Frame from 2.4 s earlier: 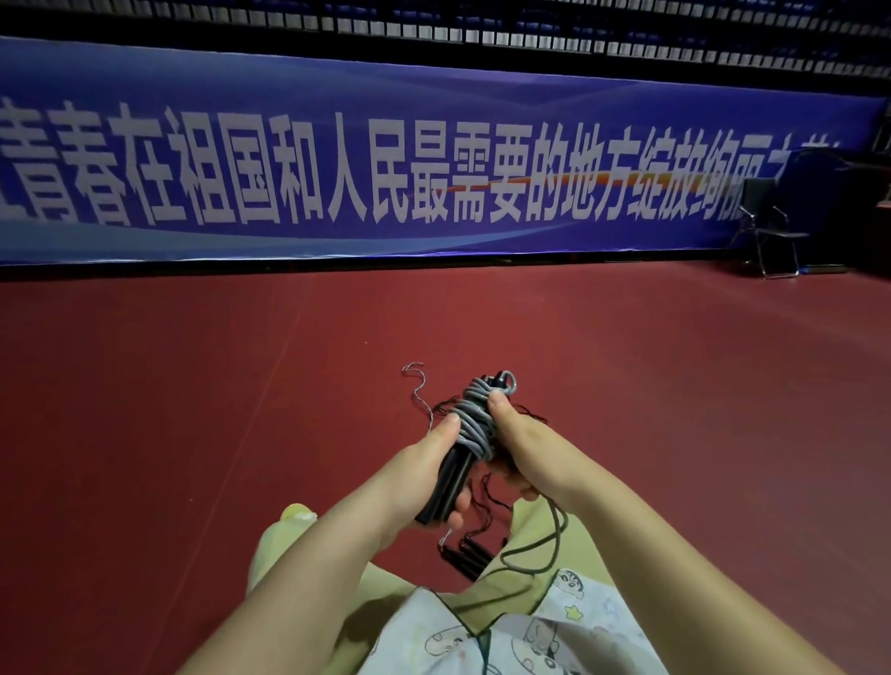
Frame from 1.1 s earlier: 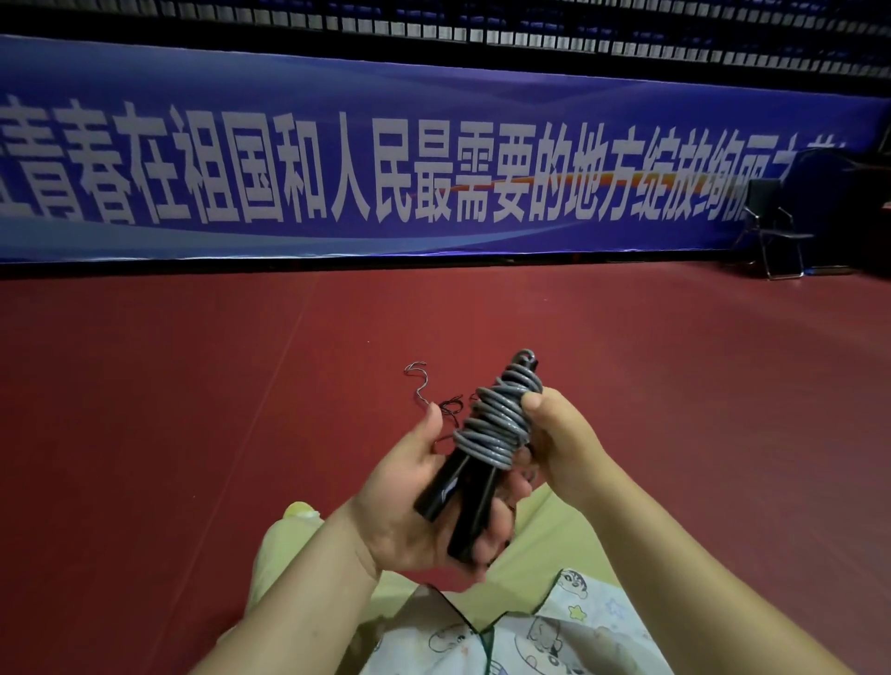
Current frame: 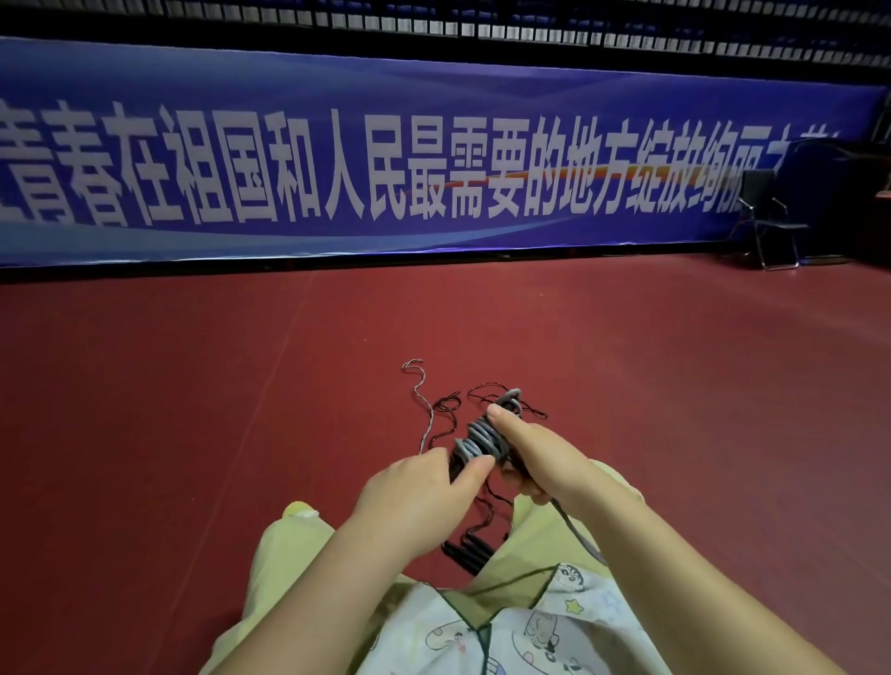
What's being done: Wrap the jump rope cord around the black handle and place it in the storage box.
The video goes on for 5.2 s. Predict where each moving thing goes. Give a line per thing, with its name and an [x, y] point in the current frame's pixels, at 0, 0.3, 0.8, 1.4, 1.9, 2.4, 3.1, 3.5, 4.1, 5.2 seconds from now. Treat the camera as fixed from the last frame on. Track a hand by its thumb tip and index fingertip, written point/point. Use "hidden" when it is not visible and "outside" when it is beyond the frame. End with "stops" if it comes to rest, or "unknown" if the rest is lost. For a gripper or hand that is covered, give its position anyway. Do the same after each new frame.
gray jump rope with black handles: [479, 445] [487, 449] [480, 429] [473, 433] [445, 437] [451, 441] [451, 429] [415, 408] [445, 418] [442, 431]
left hand: [488, 450]/[452, 484] [504, 442]/[490, 490] [482, 424]/[491, 458] [493, 428]/[498, 472] [431, 394]/[477, 470] [455, 413]/[466, 464] [481, 449]/[465, 375] [432, 419]/[419, 377] [445, 408]/[453, 380] [478, 444]/[459, 410]
right hand: [481, 407]/[508, 461] [494, 409]/[499, 445] [492, 381]/[491, 423] [481, 389]/[481, 432] [460, 388]/[462, 451] [466, 396]/[469, 454] [462, 402]/[459, 432] [475, 414]/[475, 427] [510, 363]/[476, 359] [493, 370]/[485, 371]

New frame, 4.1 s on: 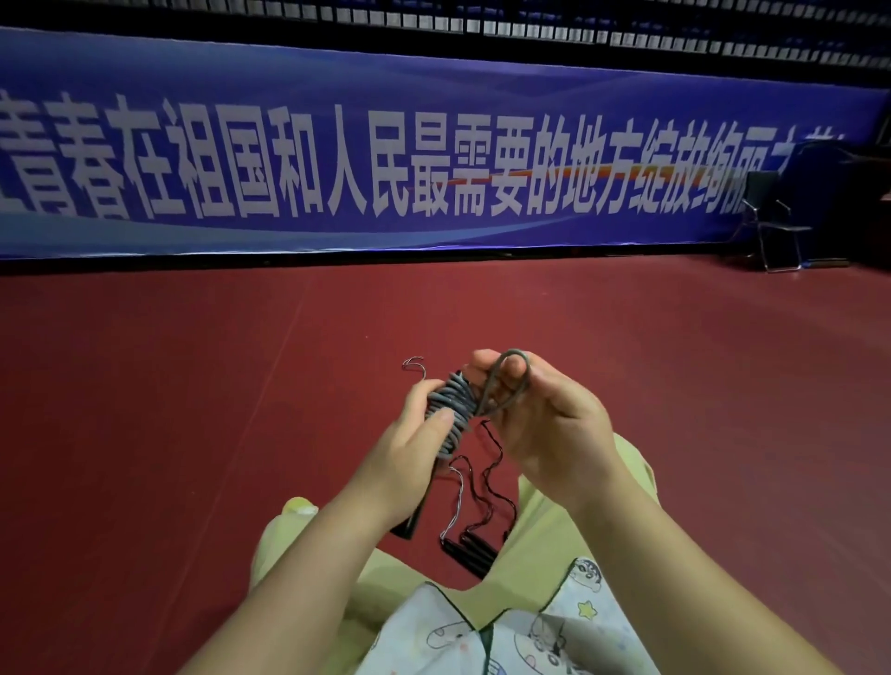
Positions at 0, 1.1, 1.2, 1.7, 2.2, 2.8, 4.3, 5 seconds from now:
gray jump rope with black handles: [451, 418] [448, 430] [453, 427] [453, 425] [451, 441] stops
left hand: [451, 407]/[458, 379] [484, 444]/[464, 409] [482, 442]/[470, 409] [483, 451]/[472, 419] [484, 458]/[471, 436] [478, 448]/[458, 411] [483, 451]/[471, 383] [479, 454]/[471, 424]
right hand: [517, 363]/[484, 358] [501, 370]/[492, 371] [502, 370]/[497, 371] [497, 372]/[508, 360] [462, 407]/[472, 407] [472, 418]/[472, 423] [473, 402]/[481, 405] [479, 413]/[474, 405]

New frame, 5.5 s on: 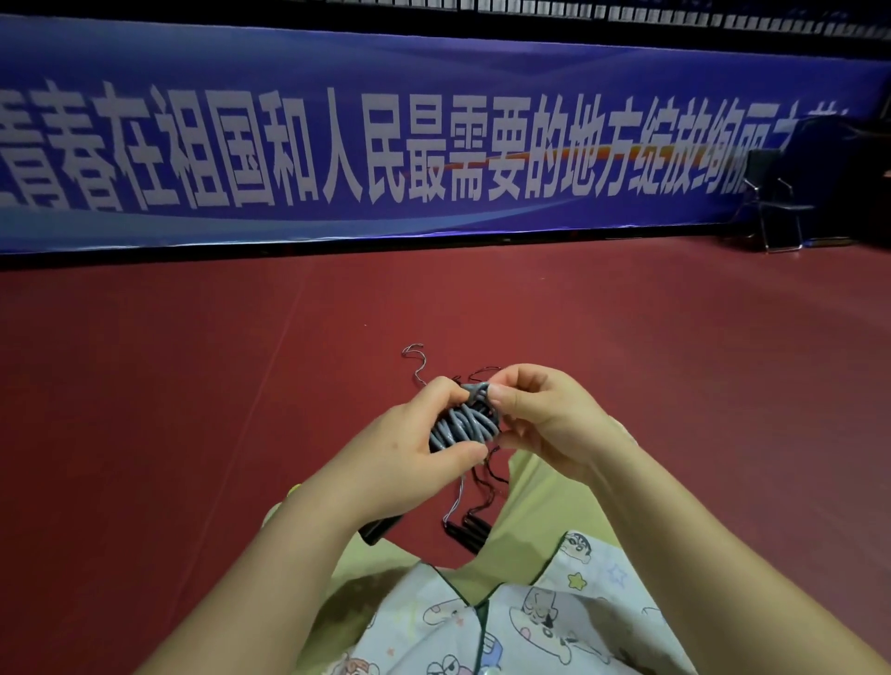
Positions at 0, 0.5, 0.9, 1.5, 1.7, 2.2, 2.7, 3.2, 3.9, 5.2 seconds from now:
gray jump rope with black handles: [462, 426] [480, 434] [518, 413] [611, 490] [626, 521] [615, 535] [606, 535] [606, 535] hidden hidden
gray jump rope with black handles: [458, 494] [458, 494] [458, 494] [458, 494] [458, 494] [458, 494] [458, 494] [455, 503] [442, 409] [406, 449]
left hand: [488, 446]/[479, 413] [506, 439]/[497, 409] [537, 391]/[534, 374] [632, 429]/[617, 451] [641, 472]/[626, 484] [608, 473]/[602, 497] [499, 430]/[501, 436] [437, 488]/[439, 492] [423, 393]/[432, 421] [411, 375]/[412, 383]
right hand: [479, 387]/[483, 397] [480, 382]/[499, 390] [531, 339]/[530, 364] [619, 456]/[610, 462] [617, 497]/[615, 506] [613, 511]/[629, 543] [522, 447]/[523, 449] [457, 485]/[458, 491] [442, 388]/[443, 390] [408, 370]/[395, 374]

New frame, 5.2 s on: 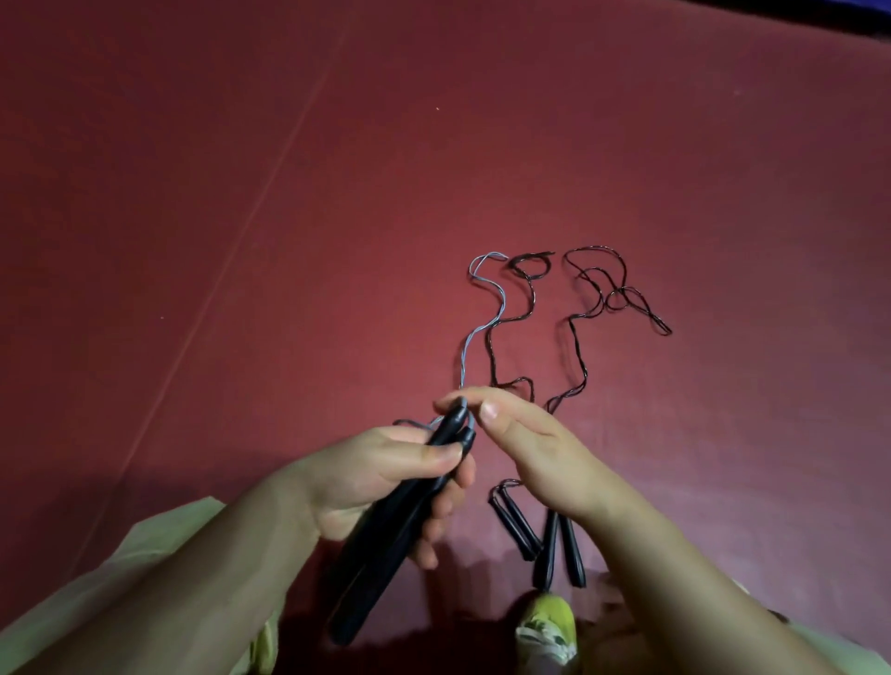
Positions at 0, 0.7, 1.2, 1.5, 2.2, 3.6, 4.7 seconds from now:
gray jump rope with black handles: [432, 459] [397, 410] [423, 469] [466, 513] [419, 439] [466, 512] [447, 436]
left hand: [479, 457]/[476, 484] [410, 426]/[447, 407] [434, 513]/[437, 502] [474, 579]/[483, 554] [446, 448]/[444, 442] [482, 498]/[488, 527] [433, 433]/[451, 486]
right hand: [478, 402]/[441, 401] [462, 397]/[427, 472] [440, 462]/[461, 484] [443, 452]/[474, 466] [452, 414]/[480, 435] [449, 460]/[479, 457] [464, 398]/[470, 445]

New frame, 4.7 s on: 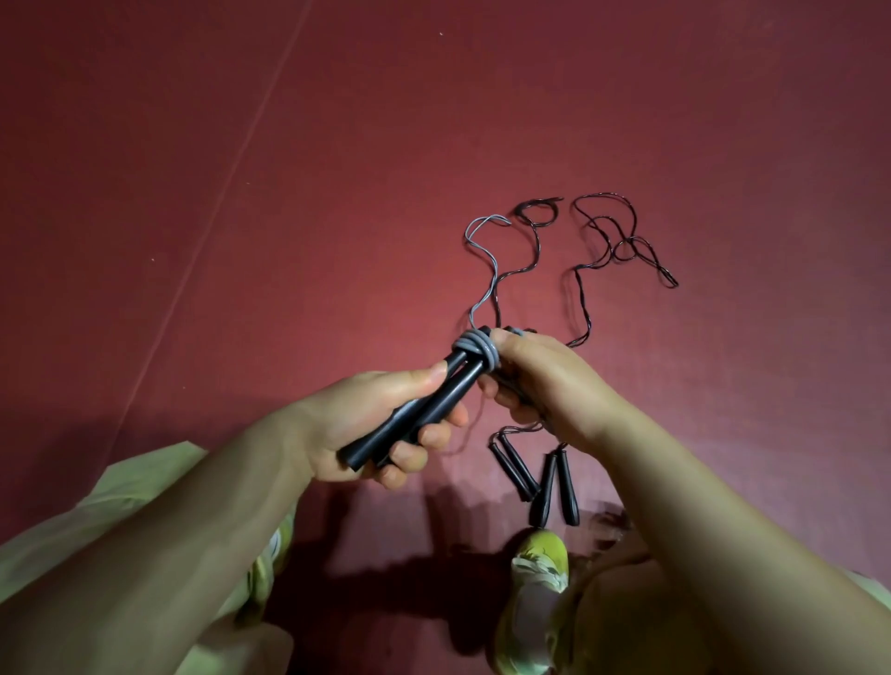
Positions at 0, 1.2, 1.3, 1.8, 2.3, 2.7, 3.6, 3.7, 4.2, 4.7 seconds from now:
gray jump rope with black handles: [457, 376] [457, 378] [459, 377] [451, 382] [440, 383] [447, 383] [450, 368] [448, 366] [448, 367] [478, 358]
left hand: [448, 366]/[464, 420] [451, 359]/[477, 437] [443, 356]/[479, 447] [439, 361]/[439, 427] [430, 382]/[397, 400] [442, 406]/[417, 395] [441, 370]/[449, 418] [449, 373]/[436, 411] [451, 404]/[413, 386] [446, 350]/[487, 438]
right hand: [479, 333]/[483, 381] [478, 345]/[476, 373] [481, 346]/[474, 372] [468, 352]/[476, 391] [444, 359]/[441, 415] [451, 354]/[448, 406] [468, 346]/[448, 377] [465, 348]/[456, 379] [465, 336]/[453, 371] [497, 325]/[474, 349]

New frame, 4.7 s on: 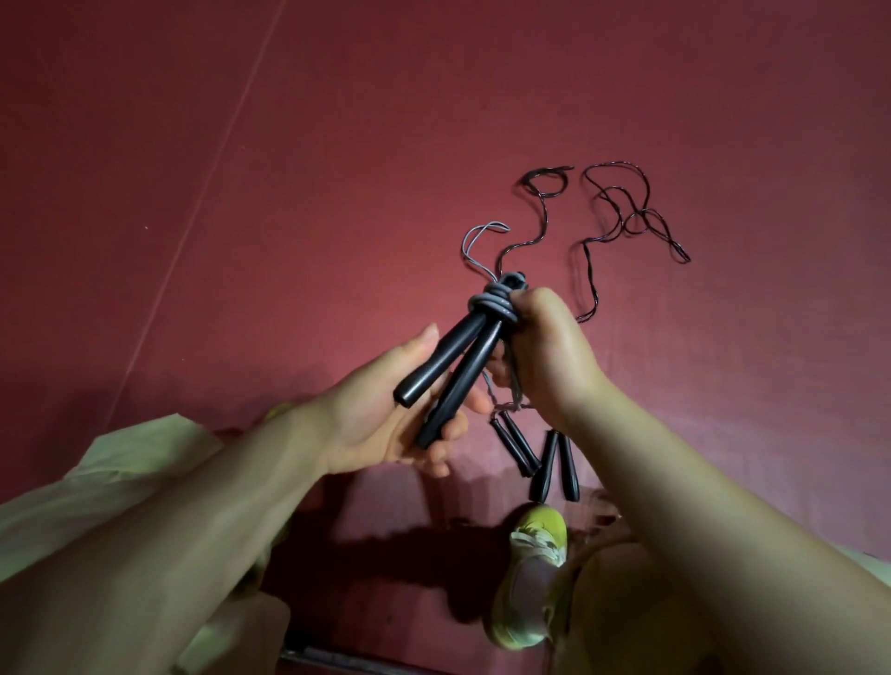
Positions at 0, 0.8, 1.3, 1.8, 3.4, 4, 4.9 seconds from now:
gray jump rope with black handles: [480, 330] [470, 343] [488, 334] [466, 353] [450, 340] [446, 331] [468, 333]
left hand: [446, 320]/[488, 414] [453, 368]/[427, 383] [456, 331]/[531, 435] [448, 342]/[464, 426] unknown
right hand: [501, 295]/[476, 321] [464, 303]/[484, 352] [497, 312]/[478, 328] [455, 302]/[486, 347] [466, 302]/[450, 350] [472, 307]/[464, 370] [482, 322]/[436, 342]

